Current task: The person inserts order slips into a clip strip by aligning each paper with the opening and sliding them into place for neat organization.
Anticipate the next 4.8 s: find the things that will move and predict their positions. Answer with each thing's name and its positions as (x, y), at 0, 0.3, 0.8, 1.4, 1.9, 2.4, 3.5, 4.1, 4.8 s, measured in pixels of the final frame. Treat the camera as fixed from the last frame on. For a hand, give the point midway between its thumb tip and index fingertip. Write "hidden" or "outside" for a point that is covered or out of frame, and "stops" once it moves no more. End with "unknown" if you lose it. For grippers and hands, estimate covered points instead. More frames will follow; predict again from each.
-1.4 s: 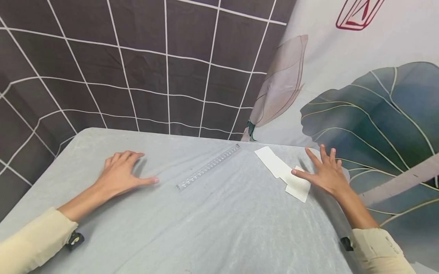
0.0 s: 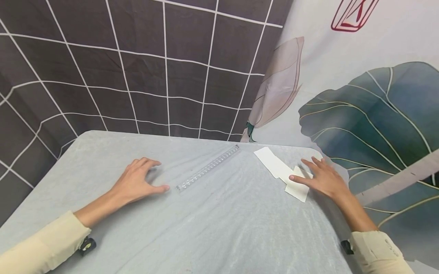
left hand: (166, 176) (167, 177) (170, 181) (173, 182) (177, 186) (180, 188) (184, 190) stops

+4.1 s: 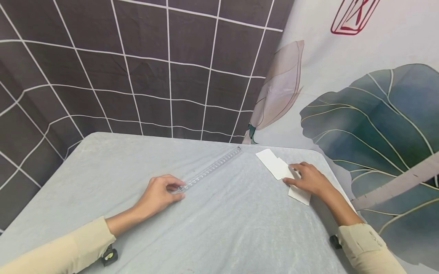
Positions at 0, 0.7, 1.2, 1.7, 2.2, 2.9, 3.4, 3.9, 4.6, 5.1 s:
white paper order slip: (289, 174) (289, 173) (290, 172) (290, 172) (291, 173) (293, 172) (293, 170) (291, 166) (287, 164) (284, 162)
right hand: (292, 175) (290, 173) (291, 171) (293, 171) (295, 169) (298, 168) (298, 165) (297, 164) (294, 161) (291, 158)

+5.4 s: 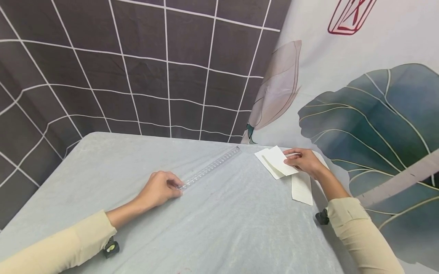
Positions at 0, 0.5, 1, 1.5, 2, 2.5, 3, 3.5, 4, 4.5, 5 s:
white paper order slip: (281, 161) (278, 161) (275, 160) (272, 160) (269, 160) (267, 159) (265, 160) (262, 159) (261, 159) (260, 159) (257, 158)
right hand: (288, 157) (285, 157) (282, 157) (278, 156) (277, 156) (274, 156) (271, 155) (269, 154) (268, 154) (265, 154) (264, 154)

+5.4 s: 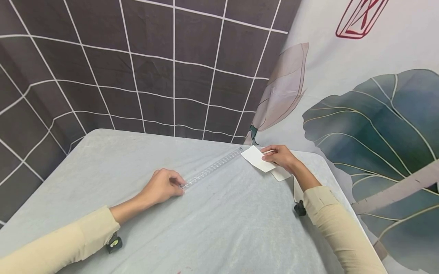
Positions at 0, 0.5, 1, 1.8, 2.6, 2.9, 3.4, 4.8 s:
white paper order slip: (259, 159) (258, 159) (257, 159) (254, 158) (254, 159) (253, 159) (251, 159) (248, 162)
right hand: (265, 155) (264, 155) (263, 154) (260, 154) (259, 154) (257, 154) (256, 155) (251, 156)

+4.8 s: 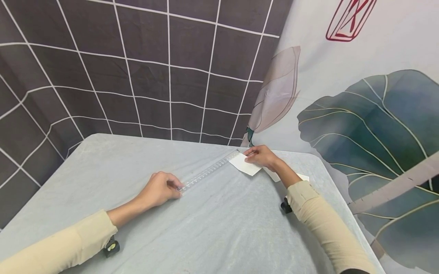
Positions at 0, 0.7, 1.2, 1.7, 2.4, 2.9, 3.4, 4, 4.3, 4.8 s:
white paper order slip: (245, 164) (244, 163) (243, 164) (243, 165) (241, 166) (241, 167) (240, 168) stops
right hand: (248, 158) (248, 159) (247, 160) (246, 160) (244, 161) (243, 162) (242, 162) (240, 163) stops

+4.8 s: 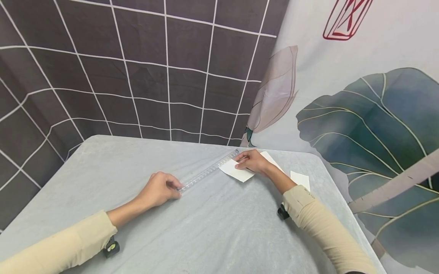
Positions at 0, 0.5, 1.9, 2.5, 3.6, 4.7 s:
white paper order slip: (237, 170) (236, 171) (233, 173) (231, 174) (228, 177) (226, 178)
right hand: (238, 164) (237, 165) (234, 167) (232, 168) (229, 171) (226, 171)

